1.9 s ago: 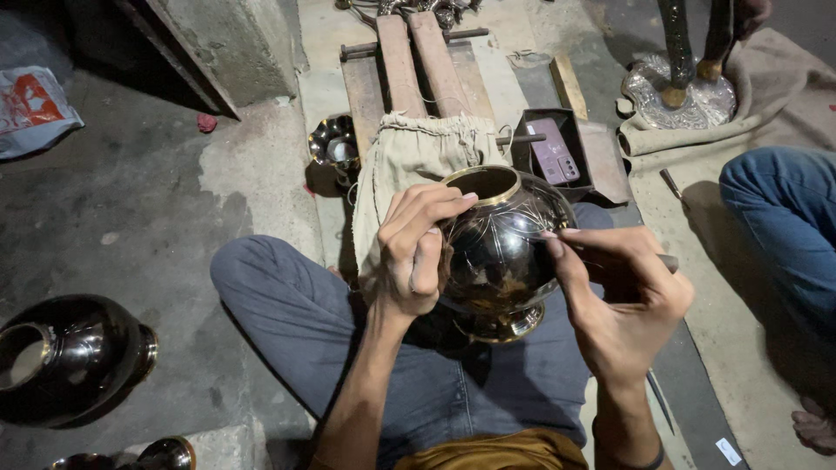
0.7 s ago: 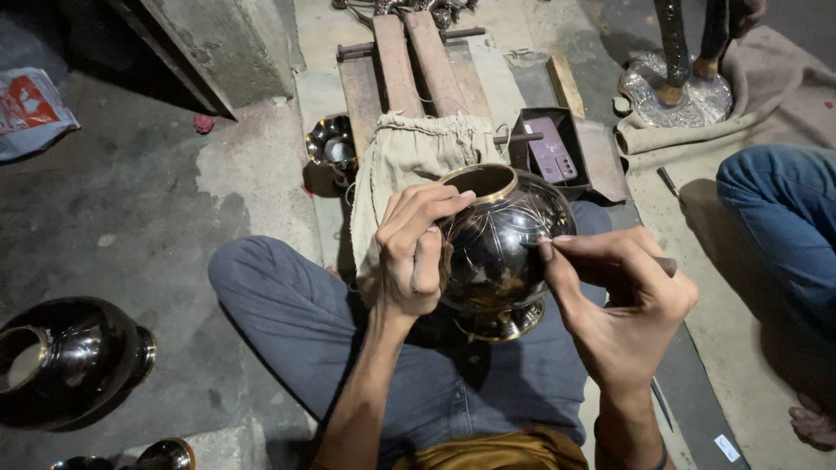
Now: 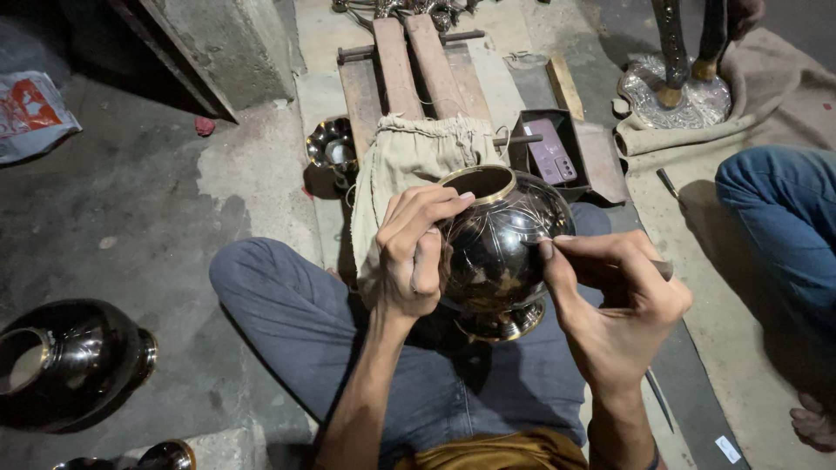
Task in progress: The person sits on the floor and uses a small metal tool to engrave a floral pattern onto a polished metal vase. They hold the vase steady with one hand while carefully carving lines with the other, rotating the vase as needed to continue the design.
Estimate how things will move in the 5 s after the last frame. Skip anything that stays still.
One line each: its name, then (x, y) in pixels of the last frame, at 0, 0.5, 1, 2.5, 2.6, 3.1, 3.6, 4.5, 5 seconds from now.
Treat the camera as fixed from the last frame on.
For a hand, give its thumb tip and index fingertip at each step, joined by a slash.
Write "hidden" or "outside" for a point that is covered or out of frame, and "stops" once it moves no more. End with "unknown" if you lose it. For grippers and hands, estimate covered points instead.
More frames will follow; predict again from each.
thin metal engraving tool: (602, 255) (602, 259) (597, 266) (587, 281) (588, 278) (586, 288) (576, 299) (577, 304) (627, 231)
right hand: (550, 246)/(562, 239) (550, 248)/(565, 242) (545, 249)/(562, 242) (535, 260)/(548, 260) (540, 259)/(554, 255) (535, 266)/(548, 266) (528, 274)/(544, 274) (529, 278)/(546, 281) (586, 237)/(599, 228)

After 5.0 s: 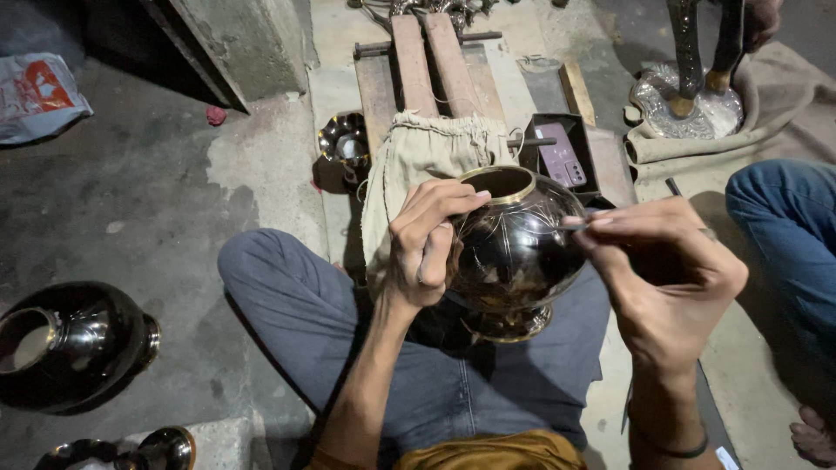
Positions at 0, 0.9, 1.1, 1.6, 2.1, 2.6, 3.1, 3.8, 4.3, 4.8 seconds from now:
thin metal engraving tool: (624, 230) (562, 233) (565, 233) (562, 228) (556, 227) (553, 223) (552, 223) (555, 228) stops
right hand: (584, 235)/(597, 227) (519, 254)/(521, 231) (522, 257)/(522, 235) (524, 258)/(527, 234) (520, 257)/(516, 238) (516, 257)/(514, 240) (520, 262)/(519, 242) (531, 274)/(533, 251) (533, 277)/(541, 255) (530, 280)/(534, 258)

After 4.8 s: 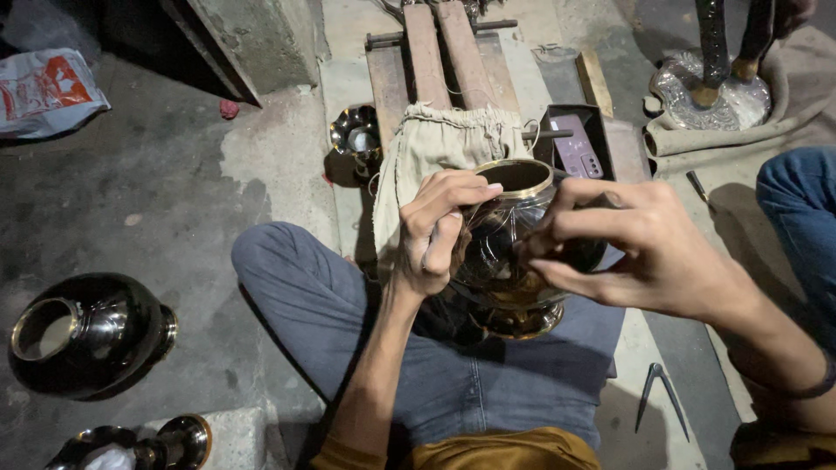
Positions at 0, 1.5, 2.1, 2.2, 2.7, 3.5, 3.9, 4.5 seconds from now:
black engraved vase with gold rim: (522, 242) (528, 242) (535, 242) stops
thin metal engraving tool: (568, 223) (608, 231) (558, 242) (529, 209) (593, 204) (577, 221) (575, 215) (571, 213)
left hand: (457, 214)/(488, 192) (460, 221)/(494, 192) (471, 221)/(503, 191) (473, 224)/(500, 197) (469, 219)/(502, 192) stops
right hand: (539, 273)/(543, 251) (588, 253)/(595, 227) (560, 266)/(500, 249) (565, 226)/(531, 179) (606, 221)/(606, 214) (536, 247)/(536, 223) (543, 256)/(537, 238) (537, 253)/(535, 237)

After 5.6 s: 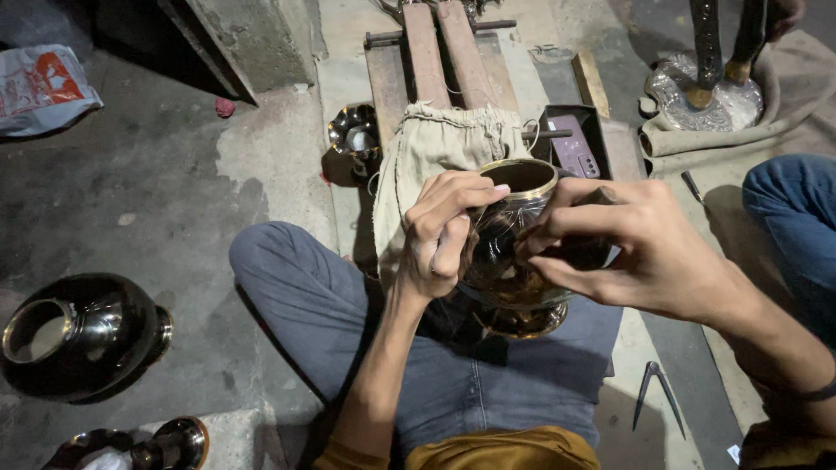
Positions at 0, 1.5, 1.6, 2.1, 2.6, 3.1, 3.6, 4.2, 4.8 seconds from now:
black engraved vase with gold rim: (529, 242) (520, 243) (520, 243) (524, 241) (525, 239) (514, 233) (531, 234) stops
thin metal engraving tool: (564, 221) (567, 232) (573, 234) (578, 230) (648, 200) (654, 287) (623, 282) (619, 285) (642, 260)
left hand: (463, 216)/(497, 191) (453, 215)/(485, 189) (453, 215)/(485, 190) (457, 210)/(490, 187) (447, 208)/(479, 184) (430, 204)/(460, 179) (489, 248)/(493, 180) (479, 226)/(498, 185) (451, 224)/(493, 189)
right hand: (538, 269)/(534, 250) (542, 272)/(542, 252) (549, 282)/(548, 266) (555, 276)/(563, 262) (643, 204)/(656, 196) (654, 262)/(649, 275) (588, 259)/(610, 211) (585, 268)/(605, 223) (618, 256)/(674, 210)

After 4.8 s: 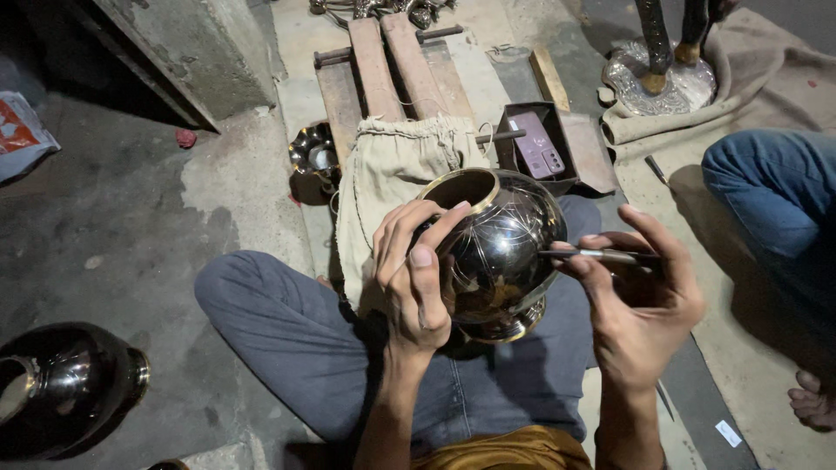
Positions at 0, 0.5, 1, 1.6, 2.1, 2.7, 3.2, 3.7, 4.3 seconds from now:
thin metal engraving tool: (604, 256) (609, 256) (619, 252) (610, 253) (609, 256) (613, 245) (615, 246) (616, 262) (619, 275)
right hand: (582, 255)/(625, 208) (570, 252)/(580, 236) (573, 244)/(589, 234) (568, 249)/(580, 229) (563, 252)/(579, 232) (557, 241)/(569, 229) (557, 241)/(571, 231) (560, 251)/(574, 245) (564, 258)/(576, 262)

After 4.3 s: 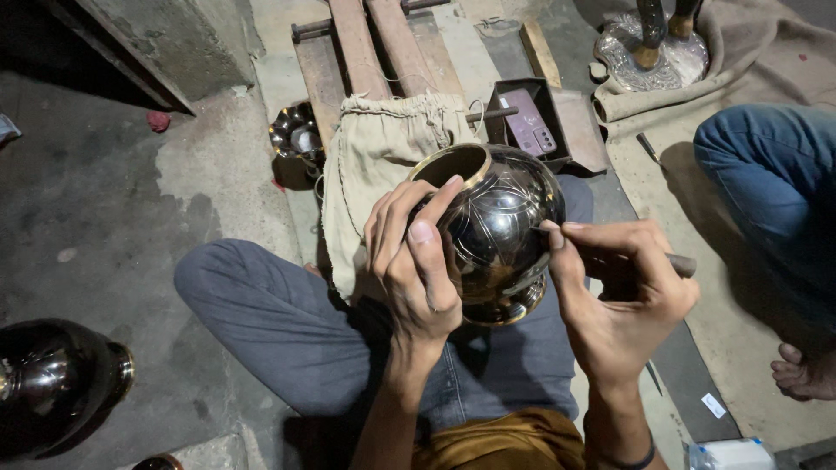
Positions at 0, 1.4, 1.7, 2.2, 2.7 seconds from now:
thin metal engraving tool: (614, 247) (606, 270) (602, 284) (596, 287) (591, 288)
right hand: (557, 231)/(570, 235) (554, 248)/(569, 248) (547, 260)/(563, 262) (545, 264)/(563, 267) (539, 264)/(559, 268)

